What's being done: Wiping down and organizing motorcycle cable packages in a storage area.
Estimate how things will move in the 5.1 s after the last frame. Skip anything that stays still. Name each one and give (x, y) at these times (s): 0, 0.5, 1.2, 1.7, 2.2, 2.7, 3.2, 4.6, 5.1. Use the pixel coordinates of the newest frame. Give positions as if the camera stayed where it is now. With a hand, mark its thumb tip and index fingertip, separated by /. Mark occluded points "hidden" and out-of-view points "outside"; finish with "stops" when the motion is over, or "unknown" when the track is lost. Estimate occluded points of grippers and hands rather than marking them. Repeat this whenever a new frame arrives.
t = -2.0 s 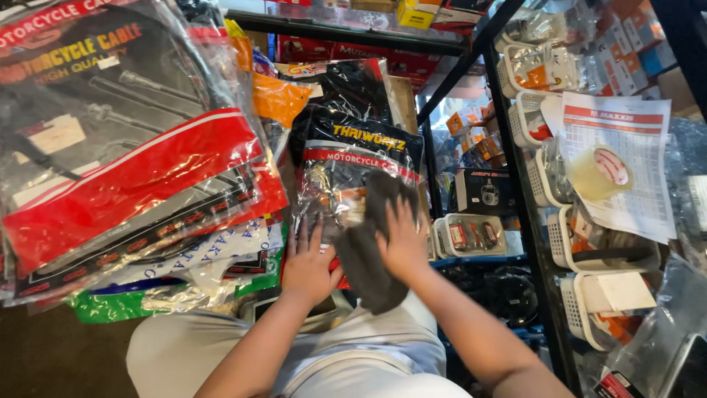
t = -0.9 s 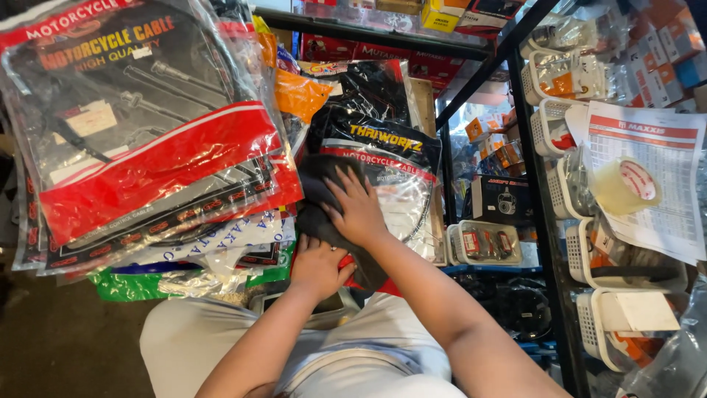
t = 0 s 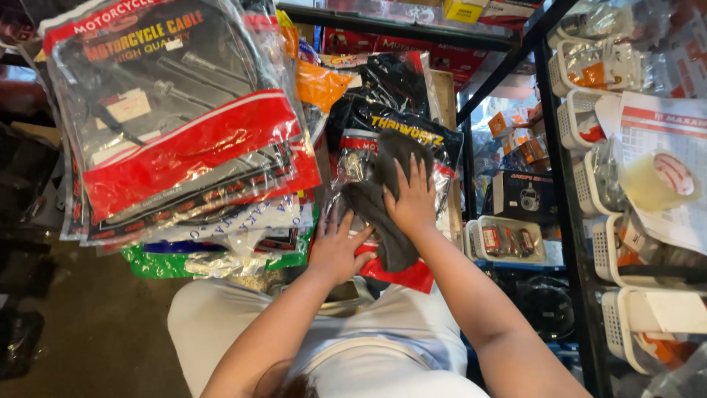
dark gray cloth: (391, 201) (387, 218) (385, 223) (386, 222) (387, 225) (387, 224) (389, 224) (384, 224) (383, 226)
right hand: (385, 190)/(397, 160) (388, 223)/(398, 198) (388, 224)/(396, 203) (389, 224)/(396, 202) (389, 224)/(397, 204) (389, 224)/(396, 203) (389, 224)/(397, 203) (390, 226)/(397, 207) (388, 230)/(396, 211)

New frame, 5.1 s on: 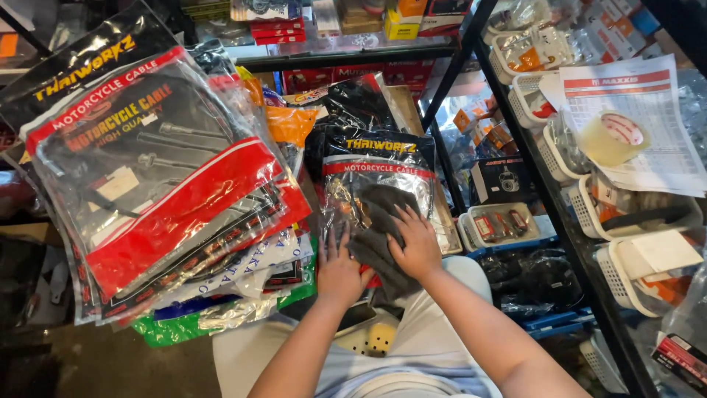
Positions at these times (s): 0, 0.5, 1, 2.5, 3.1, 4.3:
dark gray cloth: (382, 234) (386, 236) (387, 242) (394, 253) (402, 227) (533, 188)
left hand: (376, 269)/(365, 243) (377, 269)/(366, 242) (371, 270)/(357, 231) (370, 275)/(354, 238) (368, 302)/(362, 242) (352, 261)/(365, 237)
right hand: (388, 237)/(390, 217) (387, 237)/(390, 217) (386, 252)/(390, 226) (395, 273)/(397, 243) (404, 197)/(414, 177) (586, 176)/(567, 154)

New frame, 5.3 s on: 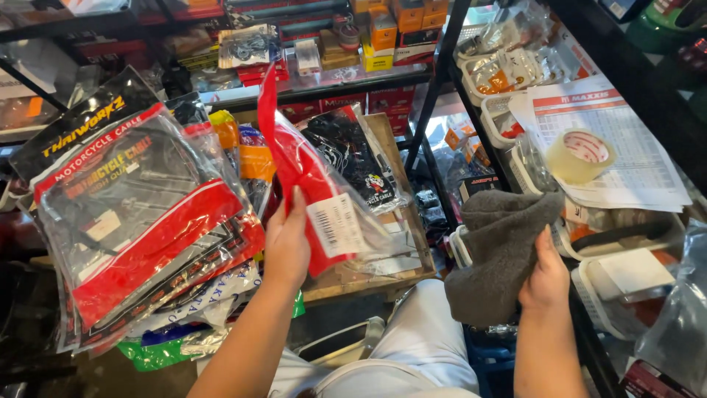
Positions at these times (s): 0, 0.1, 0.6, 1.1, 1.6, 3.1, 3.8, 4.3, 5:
dark gray cloth: (499, 252) (501, 255) (502, 257) (495, 259) (433, 256) (363, 260) (353, 265) (388, 212) (338, 248)
small Thaiworkz motorcycle cable package: (326, 193) (338, 188) (353, 187) (359, 178) (342, 257) (365, 230) (360, 232) (354, 236) (362, 228)
left hand: (309, 195)/(330, 197) (319, 187)/(344, 196) (337, 181)/(360, 191) (345, 189)/(372, 190) (331, 322)/(335, 323) (351, 296)/(339, 268) (345, 297)/(339, 272) (347, 295)/(336, 261) (345, 297)/(333, 278)
right hand: (544, 228)/(534, 209) (544, 233)/(537, 214) (543, 236)/(537, 217) (536, 240)/(531, 224) (447, 253)/(441, 242) (345, 273)/(341, 251) (346, 285)/(336, 264) (374, 208)/(376, 189) (325, 269)/(314, 251)

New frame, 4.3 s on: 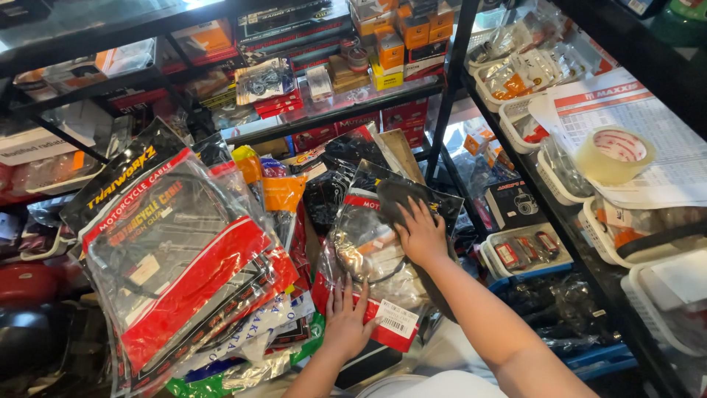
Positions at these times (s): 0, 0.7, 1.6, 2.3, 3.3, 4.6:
dark gray cloth: (413, 227) (366, 270) (363, 201) (354, 245) (344, 236) (420, 238)
small Thaiworkz motorcycle cable package: (381, 254) (388, 245) (385, 256) (393, 244) (390, 237) (387, 234)
left hand: (379, 317)/(365, 281) (378, 318)/(363, 298) (381, 319)/(368, 284) (378, 318)/(367, 293) (382, 310)/(381, 281) (388, 305)/(384, 276)
right hand: (399, 224)/(399, 204) (355, 292)/(342, 274) (350, 212)/(346, 195) (331, 265)/(325, 240) (340, 251)/(328, 234) (411, 256)/(410, 229)

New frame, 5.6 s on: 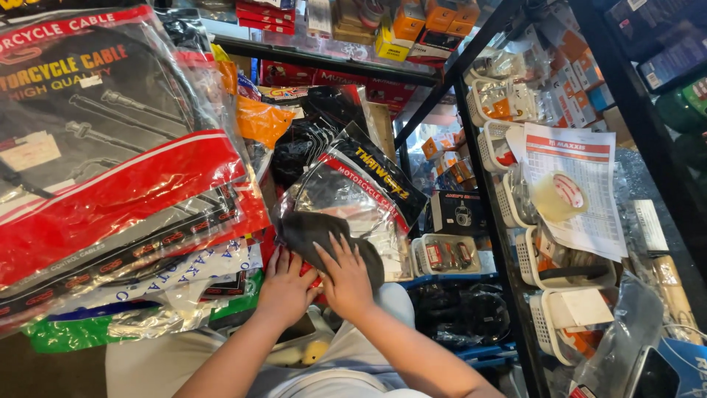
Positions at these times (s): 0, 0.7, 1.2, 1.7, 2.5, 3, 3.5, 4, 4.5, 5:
dark gray cloth: (329, 245) (326, 246) (328, 250) (350, 233) (354, 229) (314, 235) (368, 203) (348, 183) (316, 229) (389, 236)
small Thaiworkz motorcycle cable package: (348, 210) (344, 215) (349, 220) (345, 227) (343, 221) (347, 215) (341, 226) (342, 225) (348, 222) (332, 223)
right hand: (323, 275)/(316, 244) (320, 275)/(315, 248) (320, 277)/(316, 250) (358, 243)/(346, 218) (349, 212)/(341, 193) (312, 234)/(292, 209) (371, 185)/(368, 162) (339, 160)/(335, 144) (314, 241)/(304, 211) (388, 209)/(399, 194)

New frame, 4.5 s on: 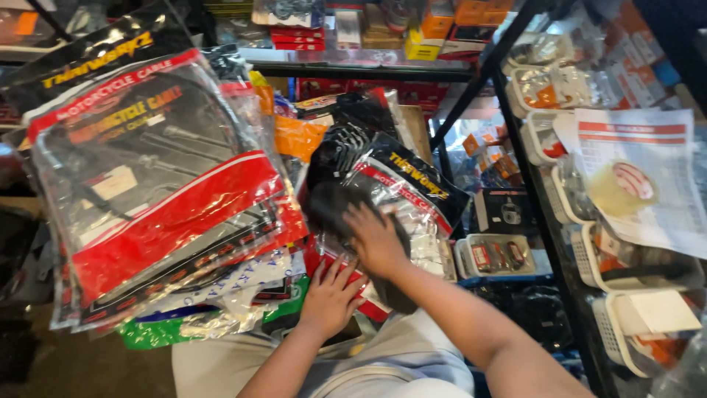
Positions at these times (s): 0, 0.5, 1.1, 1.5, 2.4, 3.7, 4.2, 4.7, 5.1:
dark gray cloth: (356, 232) (429, 235) (373, 257) (410, 269) (439, 244) (437, 245) (437, 246) (430, 242) (431, 236)
small Thaiworkz motorcycle cable package: (387, 223) (371, 225) (387, 219) (386, 228) (386, 219) (387, 113) (372, 166) (367, 163) (367, 163)
left hand: (362, 299)/(366, 277) (362, 299)/(370, 271) (359, 302)/(360, 275) (345, 313)/(362, 265) (358, 286)/(387, 261) (346, 145)/(351, 145) (366, 209)/(388, 213) (402, 262)/(412, 239) (235, 231)/(195, 184)
right hand: (354, 243)/(343, 215) (426, 208)/(437, 192) (365, 284)/(366, 255) (402, 244)/(408, 217) (460, 226)/(467, 218) (463, 228)/(472, 218) (462, 227)/(469, 216) (455, 223)/(461, 213) (453, 221)/(457, 211)

